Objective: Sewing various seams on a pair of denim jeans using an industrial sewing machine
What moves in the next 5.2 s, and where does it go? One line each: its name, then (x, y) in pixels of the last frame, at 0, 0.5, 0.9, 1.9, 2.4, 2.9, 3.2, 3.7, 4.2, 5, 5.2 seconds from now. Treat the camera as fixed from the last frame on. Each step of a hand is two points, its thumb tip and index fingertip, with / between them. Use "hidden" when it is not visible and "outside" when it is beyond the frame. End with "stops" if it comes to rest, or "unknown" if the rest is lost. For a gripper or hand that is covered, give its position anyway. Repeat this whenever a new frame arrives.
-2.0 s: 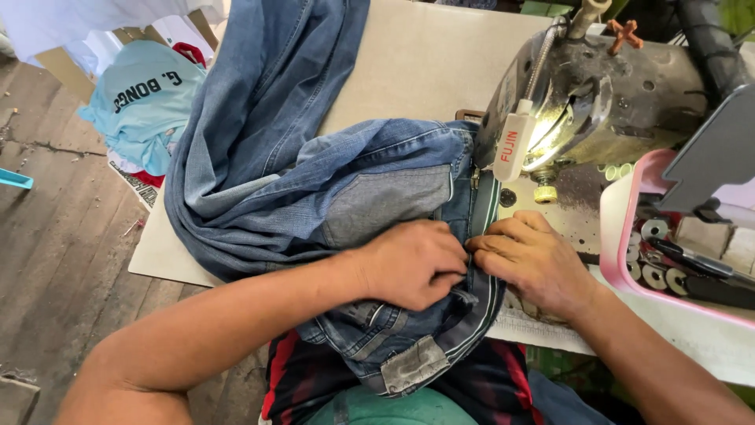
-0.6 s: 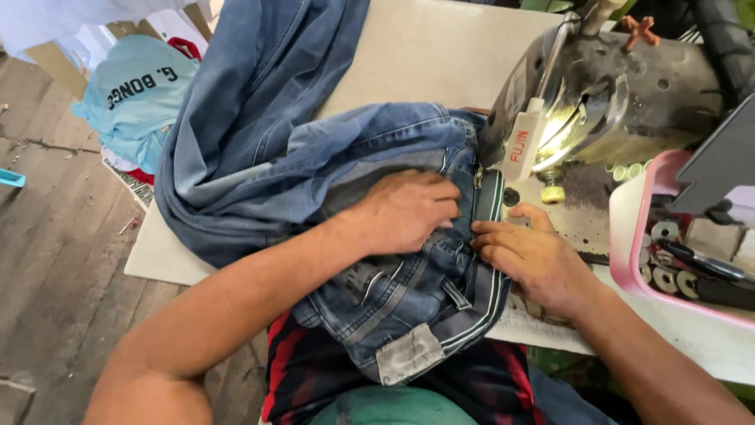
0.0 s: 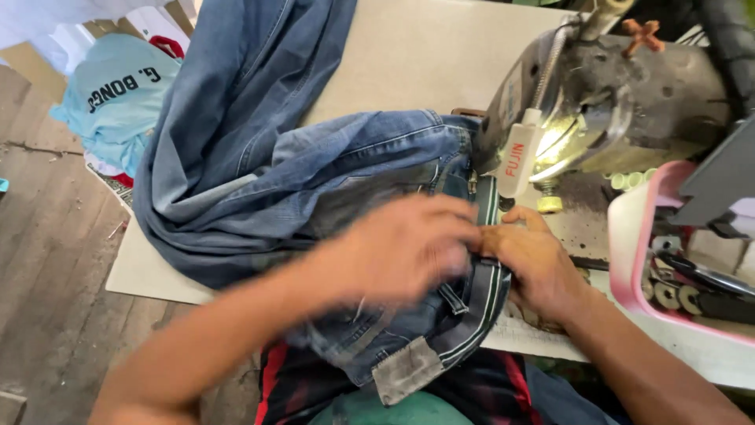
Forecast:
blue denim jeans: (316, 182) (286, 189) (284, 191) (307, 191) (306, 188) (307, 189) (305, 183) (313, 184) (310, 193) (305, 190) (305, 187)
left hand: (469, 278)/(469, 258) (430, 200)/(457, 189) (432, 202)/(454, 182) (471, 360)/(500, 244) (451, 202)/(454, 196) (470, 244)/(473, 222) (447, 245)/(462, 214) (455, 215)/(480, 201) (453, 205)/(467, 196) (453, 214)/(465, 212) (454, 213)/(463, 205)
right hand: (477, 263)/(477, 255) (488, 212)/(501, 204) (494, 209)/(503, 217) (494, 254)/(481, 244) (498, 229)/(511, 201) (483, 241)/(509, 205) (493, 231)/(492, 226) (508, 212)/(505, 203) (501, 244)/(499, 250) (492, 210)/(492, 206) (497, 210)/(502, 226)

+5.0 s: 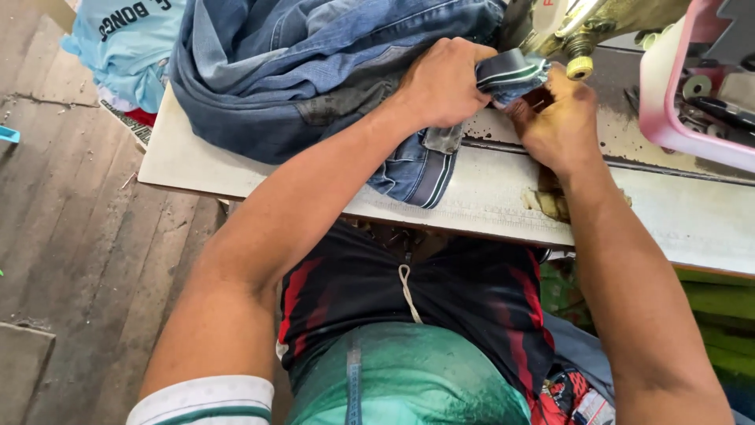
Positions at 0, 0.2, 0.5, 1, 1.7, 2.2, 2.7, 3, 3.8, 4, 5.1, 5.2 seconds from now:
left hand: (478, 94)/(490, 91) (479, 94)/(488, 85) (480, 96)/(492, 81) (484, 102)/(500, 94) (475, 101)/(496, 96) (468, 96)/(500, 84) (475, 138)/(480, 137) (460, 172)/(483, 129) (494, 118)/(496, 120) (493, 121)/(506, 120) (484, 135)/(474, 138) (486, 138)/(474, 143)
right hand: (516, 95)/(516, 89) (521, 95)/(525, 112) (508, 122)/(512, 140) (503, 120)/(505, 137) (514, 129)/(545, 74) (512, 100)/(519, 101) (510, 147)/(513, 136) (509, 144)/(508, 141) (514, 135)/(515, 134) (510, 129)/(514, 132) (521, 123)/(522, 126) (514, 120)/(519, 129)

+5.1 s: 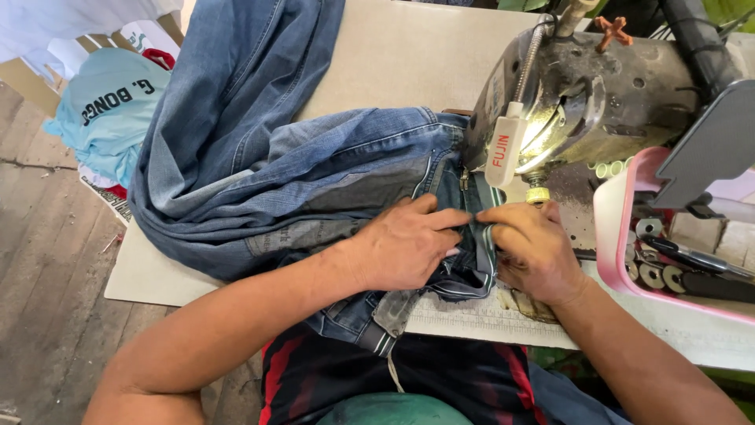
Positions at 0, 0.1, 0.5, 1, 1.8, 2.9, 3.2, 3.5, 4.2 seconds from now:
blue denim jeans: (304, 187) (305, 186) (303, 187) (304, 186) (301, 188) (298, 169) (300, 184) stops
left hand: (453, 249)/(443, 248) (455, 251)/(444, 253) (453, 223)/(463, 222) (464, 220)/(453, 225) (455, 309)/(453, 233) (456, 200)/(432, 198) (440, 272)/(442, 237) (421, 270)/(442, 226) (429, 261)/(456, 210)
right hand: (488, 236)/(489, 239) (481, 235)/(486, 243) (479, 239)/(490, 241) (478, 244)/(493, 242) (466, 255)/(469, 230) (476, 219)/(477, 216) (476, 242)/(470, 231) (485, 238)/(466, 233) (477, 233)/(465, 227)

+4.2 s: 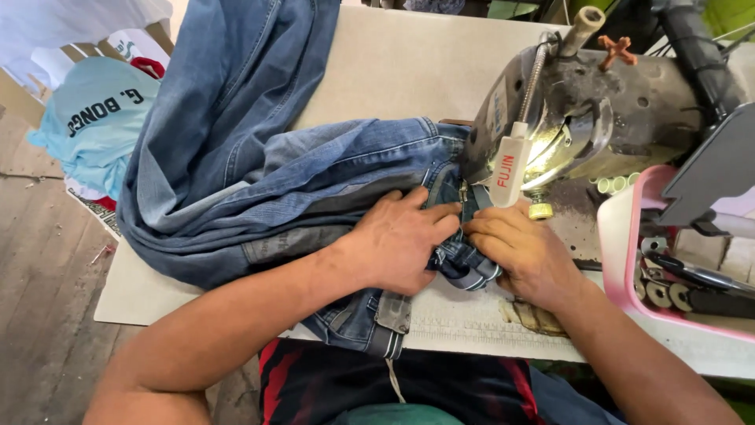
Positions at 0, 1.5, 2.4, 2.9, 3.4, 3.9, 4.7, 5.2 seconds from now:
left hand: (431, 275)/(457, 223) (435, 265)/(457, 207) (439, 285)/(440, 262) (433, 285)/(450, 239) (444, 308)/(449, 259) (450, 209)/(451, 209) (450, 219)/(467, 208) (460, 222)/(477, 207)
right hand: (479, 247)/(467, 241) (492, 253)/(465, 233) (475, 248)/(464, 244) (469, 252)/(461, 249) (490, 258)/(465, 253) (482, 245)/(477, 231) (503, 207)/(484, 192) (476, 223)/(482, 204)

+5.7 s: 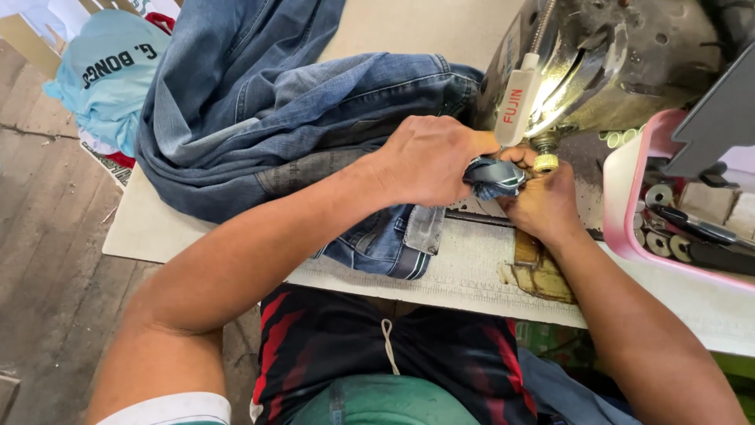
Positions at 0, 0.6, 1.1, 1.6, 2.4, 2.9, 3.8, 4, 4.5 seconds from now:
left hand: (465, 188)/(483, 161) (461, 161)/(490, 164) (467, 193)/(485, 195) (445, 219)/(455, 215) (455, 229)/(451, 185) (454, 224)/(458, 177) (455, 208)/(458, 165) (456, 204)/(459, 161) (445, 340)/(433, 333)
right hand: (488, 184)/(498, 163) (479, 183)/(493, 176) (488, 219)/(469, 201) (490, 214)/(471, 197) (501, 222)/(470, 198) (498, 215)/(469, 193) (498, 208)/(472, 182) (500, 207)/(476, 179) (489, 191)/(473, 174)

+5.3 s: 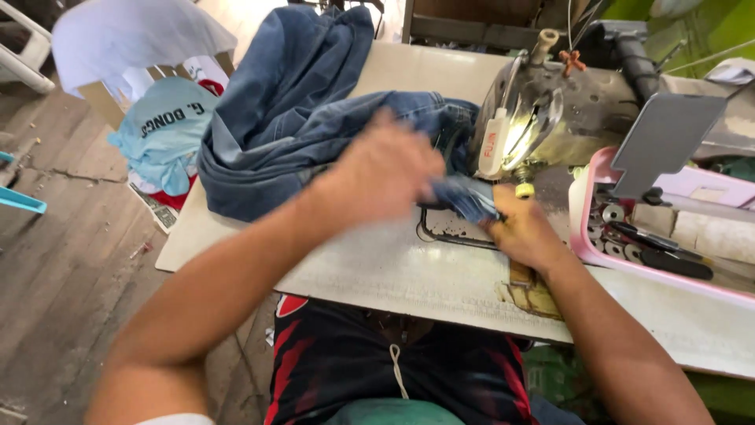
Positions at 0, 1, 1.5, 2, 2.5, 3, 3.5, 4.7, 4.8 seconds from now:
blue denim jeans: (324, 148) (343, 177) (341, 176) stops
left hand: (426, 205)/(426, 190) (454, 222)/(453, 221) (447, 215)/(450, 216) (436, 223)/(431, 230) (447, 228)/(456, 226) (437, 225)/(440, 226) (438, 218)/(442, 215) (422, 252)/(428, 237) (426, 237)/(434, 227)
right hand: (489, 219)/(473, 199) (471, 263)/(457, 256) (481, 241)/(471, 240) (475, 241)/(468, 237) (476, 234)/(473, 235) (476, 238)/(473, 238) (480, 247)/(476, 237) (469, 219)/(467, 219) (473, 215)/(470, 214)

